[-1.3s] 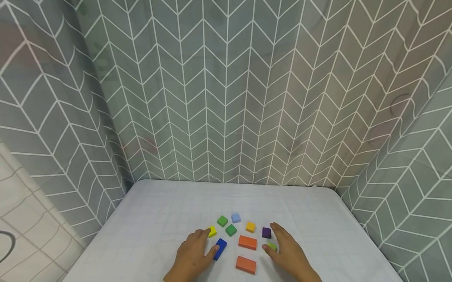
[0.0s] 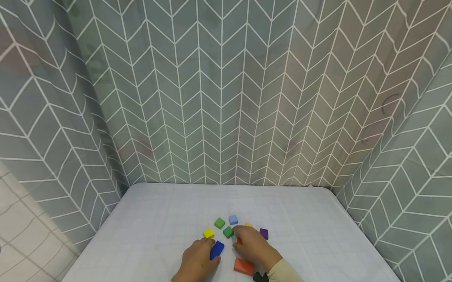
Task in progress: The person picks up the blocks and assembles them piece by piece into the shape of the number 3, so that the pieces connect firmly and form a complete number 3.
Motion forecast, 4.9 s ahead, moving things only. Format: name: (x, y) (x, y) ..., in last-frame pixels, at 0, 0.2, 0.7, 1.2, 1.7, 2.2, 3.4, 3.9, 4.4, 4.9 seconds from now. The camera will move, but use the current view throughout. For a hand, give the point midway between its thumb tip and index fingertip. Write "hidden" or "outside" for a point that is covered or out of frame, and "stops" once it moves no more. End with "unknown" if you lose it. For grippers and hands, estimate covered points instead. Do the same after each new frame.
dark green square block: (228, 232) (228, 232) (228, 234) (229, 240) (228, 248) stops
amber square block: (249, 225) (249, 225) (249, 225) (249, 225) (249, 225) (249, 225) (247, 227) (237, 229) (230, 233) (230, 236)
right hand: (231, 241) (229, 238) (226, 239) (227, 246) (226, 252) (225, 255) (246, 231) (236, 232) (229, 236) (229, 241)

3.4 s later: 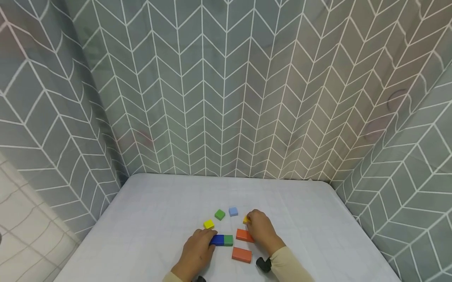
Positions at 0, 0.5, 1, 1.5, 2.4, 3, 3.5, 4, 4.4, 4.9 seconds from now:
amber square block: (247, 220) (237, 222) (231, 225) (231, 229) stops
purple square block: (264, 225) (264, 225) (264, 225) (264, 225) (264, 225) (264, 226) (264, 227) (267, 232) (267, 239) (259, 246)
right hand: (246, 224) (237, 224) (230, 229) (230, 233) (231, 233) (253, 227) (262, 229) (265, 236) (266, 243) (258, 251)

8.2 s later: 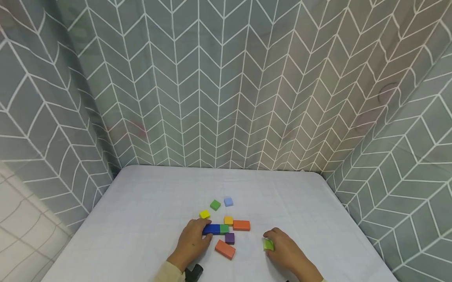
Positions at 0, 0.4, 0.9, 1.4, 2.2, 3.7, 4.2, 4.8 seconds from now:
lime green square block: (268, 244) (268, 246) (256, 247) (245, 248) (236, 250) (229, 249) stops
right hand: (264, 249) (268, 252) (256, 254) (243, 256) (234, 259) (228, 258) stops

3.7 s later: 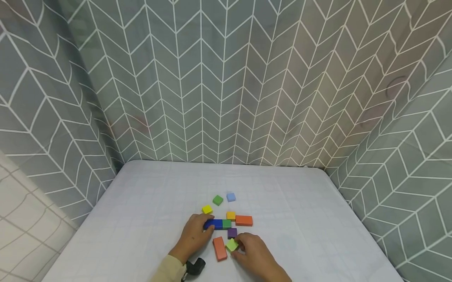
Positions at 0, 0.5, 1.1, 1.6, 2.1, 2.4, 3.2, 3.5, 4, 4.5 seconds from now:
left hand: (213, 224) (213, 224) (208, 220) (220, 244) (221, 256) (219, 261) (220, 259) stops

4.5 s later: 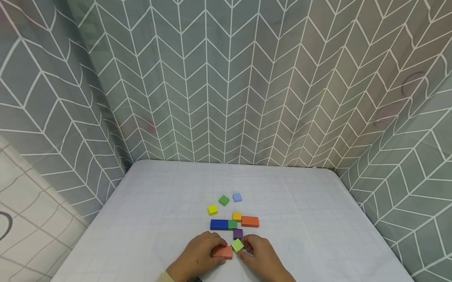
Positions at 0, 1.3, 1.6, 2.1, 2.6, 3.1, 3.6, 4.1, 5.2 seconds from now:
bright yellow square block: (213, 210) (213, 210) (212, 209) (200, 222) (200, 236) (205, 252) stops
left hand: (227, 258) (208, 211) (208, 213) (196, 225) (198, 242) (203, 256) (205, 256) (205, 256) (205, 246)

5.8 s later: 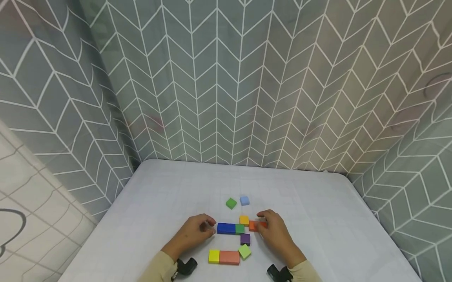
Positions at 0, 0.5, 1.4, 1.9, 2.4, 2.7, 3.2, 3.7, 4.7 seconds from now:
light blue square block: (244, 201) (244, 201) (243, 203) (244, 207) stops
right hand: (255, 223) (249, 208) (242, 206) (242, 209) (243, 212) (242, 212) (241, 213) (242, 211) (252, 224)

